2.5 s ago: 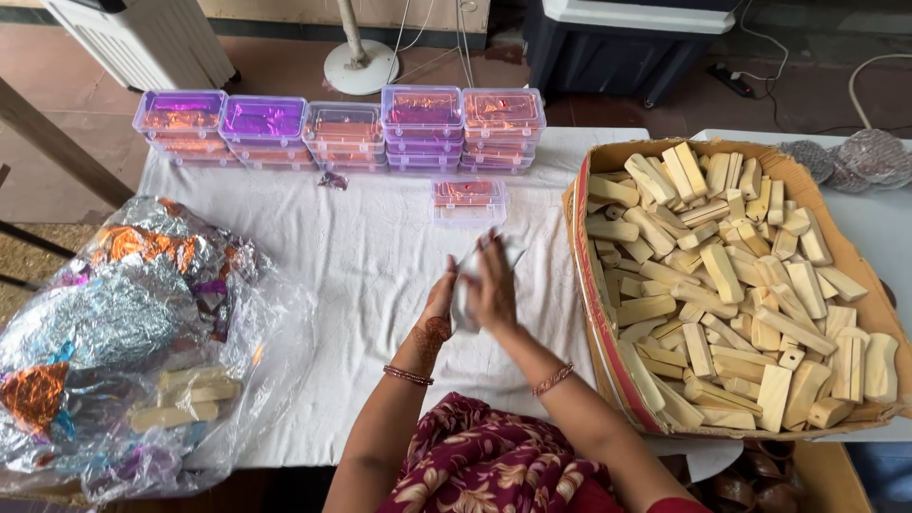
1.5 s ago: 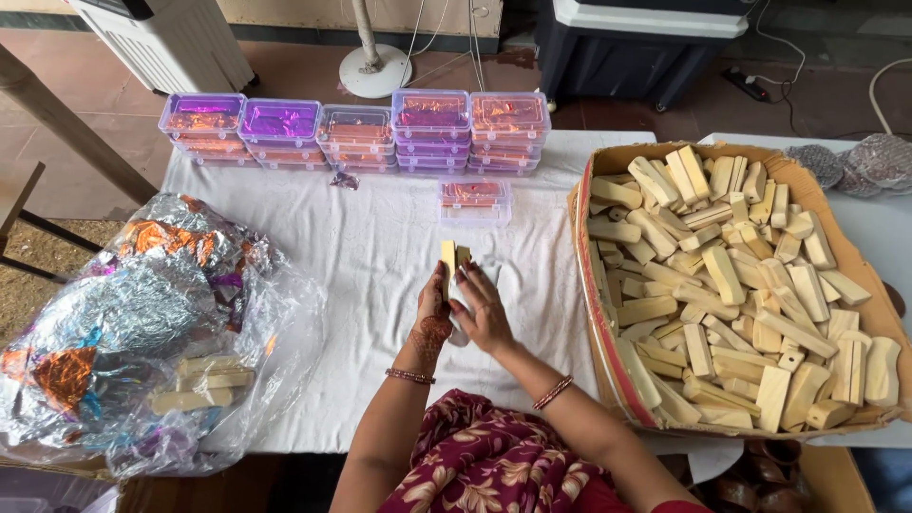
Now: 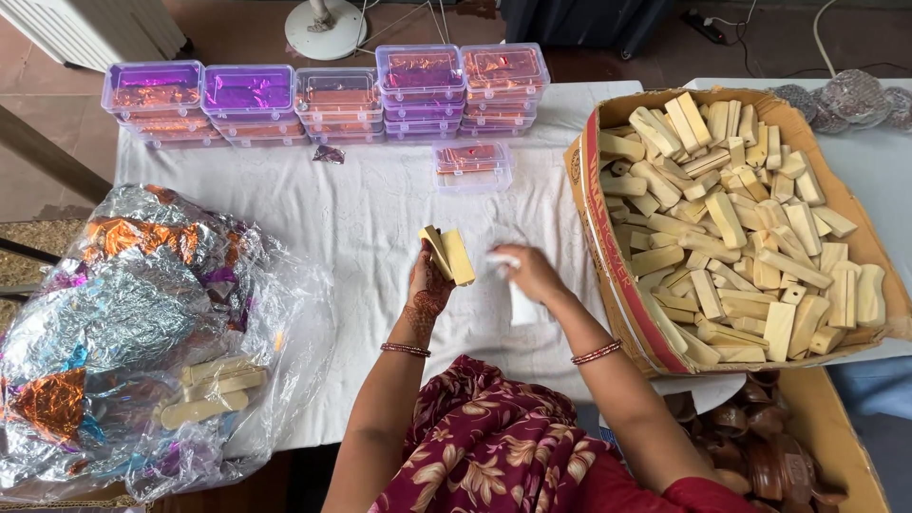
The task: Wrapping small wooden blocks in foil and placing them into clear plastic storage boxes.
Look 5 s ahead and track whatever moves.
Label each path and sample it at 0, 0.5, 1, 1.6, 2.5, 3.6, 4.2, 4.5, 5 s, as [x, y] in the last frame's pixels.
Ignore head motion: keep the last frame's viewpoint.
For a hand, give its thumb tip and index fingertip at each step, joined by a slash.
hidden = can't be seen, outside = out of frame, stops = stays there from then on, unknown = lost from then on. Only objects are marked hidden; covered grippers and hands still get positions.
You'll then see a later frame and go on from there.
white cloth rag: [519, 289] [553, 262] stops
small wooden block: [457, 256] [468, 246] [479, 262] stops
small wooden block: [435, 251] [455, 244] [476, 267] [475, 263] [465, 271] stops
bunch of wooden blocks: [212, 390] [212, 390] [212, 390] [212, 390] [229, 361] [261, 357] [289, 336] [361, 252] hidden
left hand: [422, 244]/[440, 237] [454, 251]/[459, 239] [398, 278]/[392, 267] [348, 298]/[337, 289] [244, 351]/[188, 340] [347, 382]/[335, 358] [350, 386]/[334, 358] [330, 367]/[329, 358] [239, 345]/[233, 336]
right hand: [499, 268]/[490, 250] [473, 267]/[486, 240] [485, 275]/[490, 252] [483, 272]/[488, 248] [320, 339]/[314, 327] [281, 371]/[258, 323] [305, 358]/[287, 302] [365, 288]/[357, 230] [476, 211]/[501, 186]

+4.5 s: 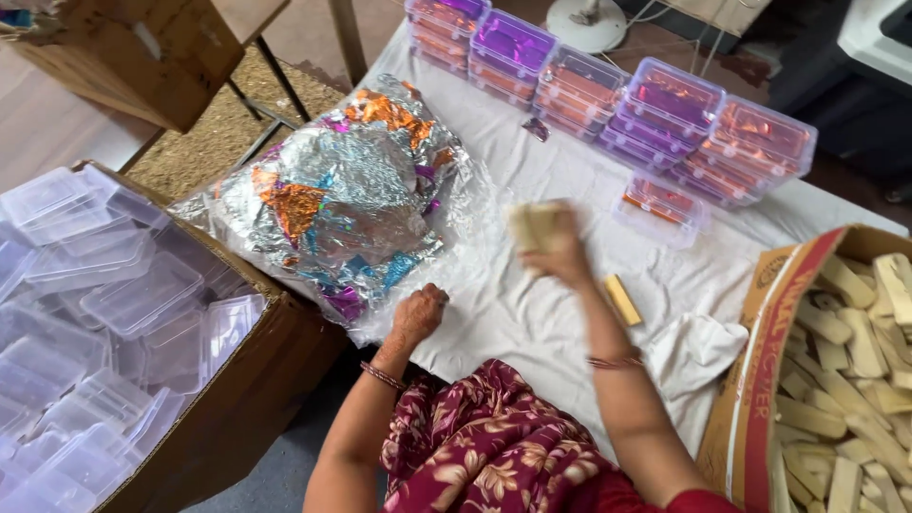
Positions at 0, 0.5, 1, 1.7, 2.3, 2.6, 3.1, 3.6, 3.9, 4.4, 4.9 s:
small wooden block: [621, 299] [621, 299] [621, 299] [621, 299] [621, 299] [621, 299] [629, 301] [631, 302] [641, 300] [637, 298] [626, 303]
blue and silver foil sheet: hidden hidden [419, 244] [429, 243] [561, 259] [566, 272] [560, 270] [562, 271] [562, 270] [561, 270] [570, 272]
clear plastic bag of foil sheets: [342, 200] [353, 195] [350, 193] [341, 190] [349, 182] stops
left hand: [443, 302]/[446, 294] [404, 238]/[405, 228] [401, 266]/[411, 256] [374, 259]/[396, 227] [498, 276]/[491, 260] [553, 296]/[551, 274] [545, 313]/[551, 277] [553, 316]/[556, 277] [553, 317]/[558, 277] [552, 316]/[557, 277] [561, 318]/[567, 279]
right hand: [521, 260]/[546, 208] [667, 259]/[710, 252] [435, 252]/[421, 242] [463, 256]/[466, 254] [585, 316]/[588, 312] [583, 326]/[589, 322] [609, 326]/[645, 303] [625, 318]/[633, 312] [637, 313]/[650, 314] [637, 316]/[653, 307] [611, 321]/[637, 302]

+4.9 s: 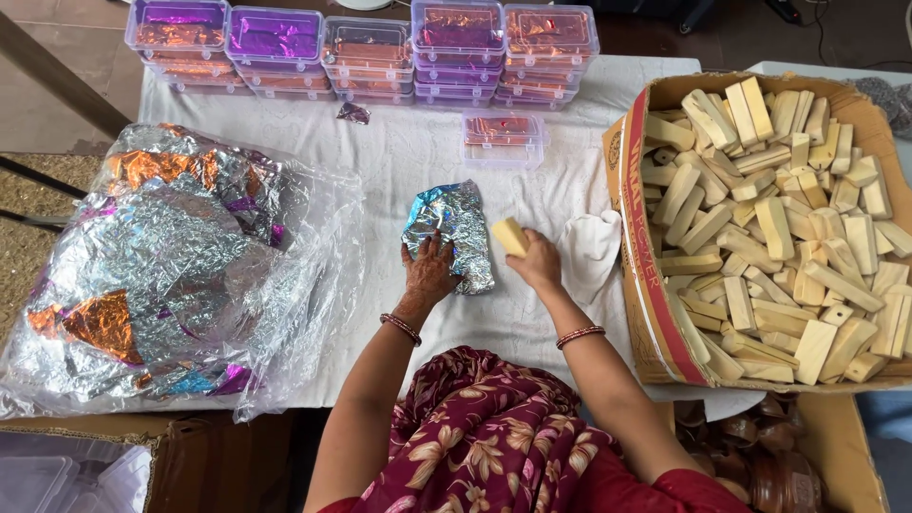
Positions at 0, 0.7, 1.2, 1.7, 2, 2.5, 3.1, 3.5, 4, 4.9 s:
small wooden block: [510, 235] [474, 258] [477, 256] [472, 260] [473, 262] [471, 264] [476, 249] [479, 246] hidden hidden
small wooden block: [507, 242] [471, 266] [477, 261] [473, 266] [473, 267] [471, 268] [476, 256] hidden hidden hidden
blue and silver foil sheet: [450, 234] [472, 231] [473, 223] stops
left hand: [464, 280]/[452, 242] [446, 300]/[443, 280] [471, 265]/[470, 242] [434, 217]/[421, 203] [458, 230]/[454, 213] [463, 274]/[469, 248] [464, 259]/[469, 239] [466, 254]/[463, 246] [463, 244]/[458, 241] [442, 242]/[434, 221]
right hand: [506, 258]/[519, 229] [480, 277]/[479, 242] [484, 276]/[483, 239] [479, 276]/[479, 248] [482, 275]/[480, 249] [486, 275]/[480, 248] [491, 279]/[497, 271] [493, 253]/[497, 250] [480, 259]/[475, 257] [479, 262]/[470, 240]

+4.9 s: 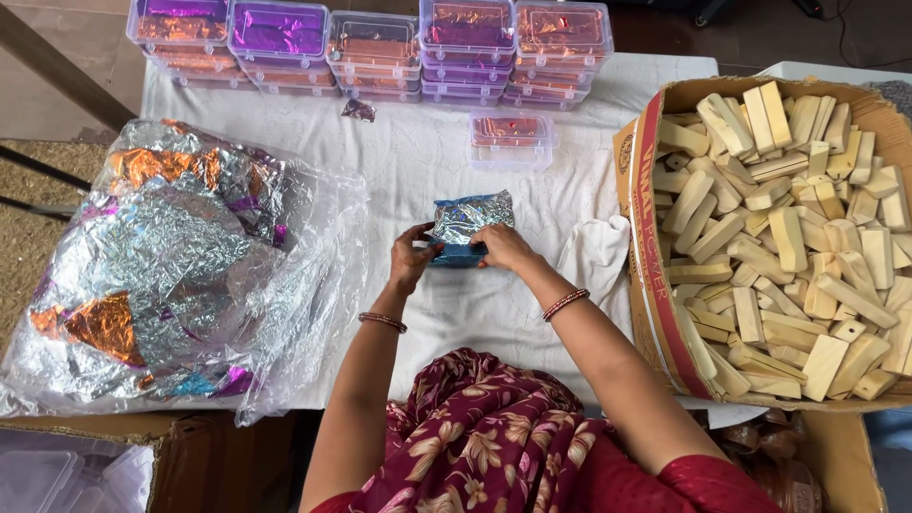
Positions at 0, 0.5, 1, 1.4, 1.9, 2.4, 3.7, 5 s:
left hand: [442, 246]/[434, 224] [467, 268]/[464, 256] [464, 270]/[462, 253] [467, 256]/[464, 240] [471, 257]/[462, 232] [469, 251]/[458, 225] [463, 230]/[455, 223] [464, 231]/[448, 220]
right hand: [480, 268]/[471, 244] [475, 270]/[468, 228] [488, 268]/[496, 236] [486, 256]/[474, 238] [477, 253]/[471, 234] [484, 260]/[468, 230] [474, 215]/[483, 186] [473, 238]/[471, 227]

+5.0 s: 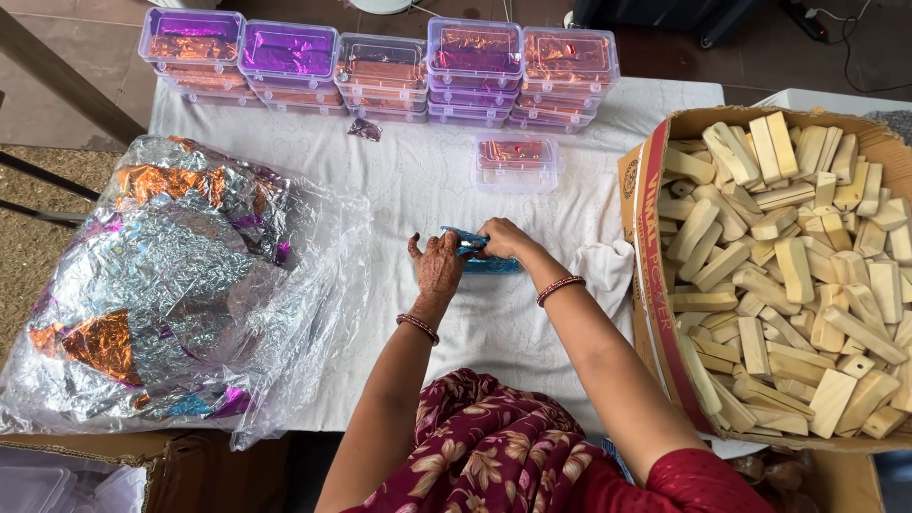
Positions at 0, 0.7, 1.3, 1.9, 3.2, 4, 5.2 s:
blue and silver foil sheet: [477, 252] [471, 256] [468, 257] [473, 254] [480, 270] [478, 278] [506, 166]
left hand: [470, 253]/[455, 242] [463, 265]/[457, 233] [457, 257]/[464, 247] [440, 265]/[449, 256] [477, 264]/[468, 259] [473, 276]/[472, 266] [482, 124]/[480, 122]
right hand: [480, 259]/[478, 248] [477, 261]/[480, 252] [486, 252]/[475, 249] [482, 260]/[478, 255] [500, 267]/[491, 263] [489, 292]/[485, 261] [530, 180]/[521, 154]

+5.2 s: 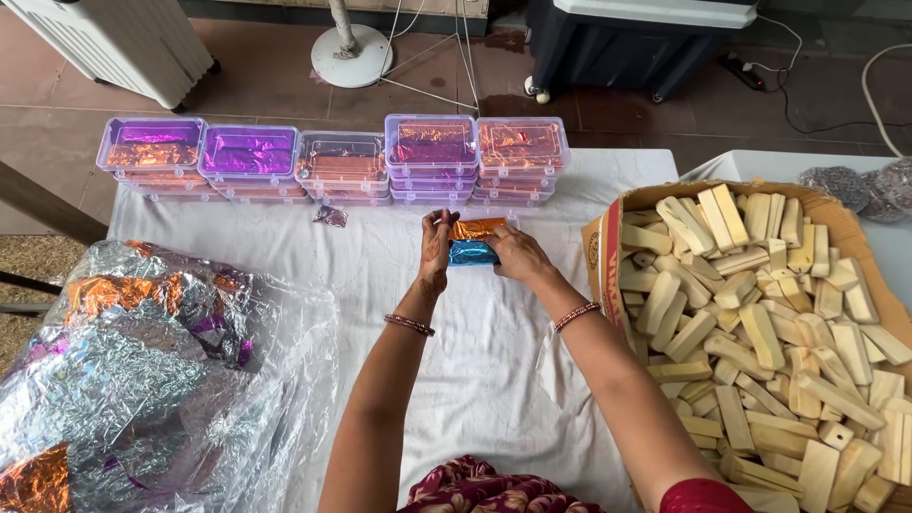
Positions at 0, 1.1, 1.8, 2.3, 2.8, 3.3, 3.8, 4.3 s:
blue and silver foil sheet: [473, 254] [474, 254] [476, 254] [482, 260] [479, 251] [465, 258] [343, 207] [336, 157]
clear plastic box with lid: [480, 239] [480, 239] [482, 239] [483, 244] [479, 240] [465, 248] [338, 193] [335, 145]
left hand: [445, 215]/[444, 210] [468, 268]/[470, 253] [467, 270]/[470, 247] [449, 255]/[440, 250] [448, 258]/[445, 252] [435, 263]/[418, 258] [334, 216]/[297, 222] [326, 164]/[285, 166]
right hand: [498, 266]/[487, 241] [495, 256]/[473, 238] [497, 259]/[485, 250] [515, 244]/[532, 235] [510, 260]/[517, 248] [501, 261]/[501, 259] [435, 317]/[450, 287] [436, 346]/[440, 302]

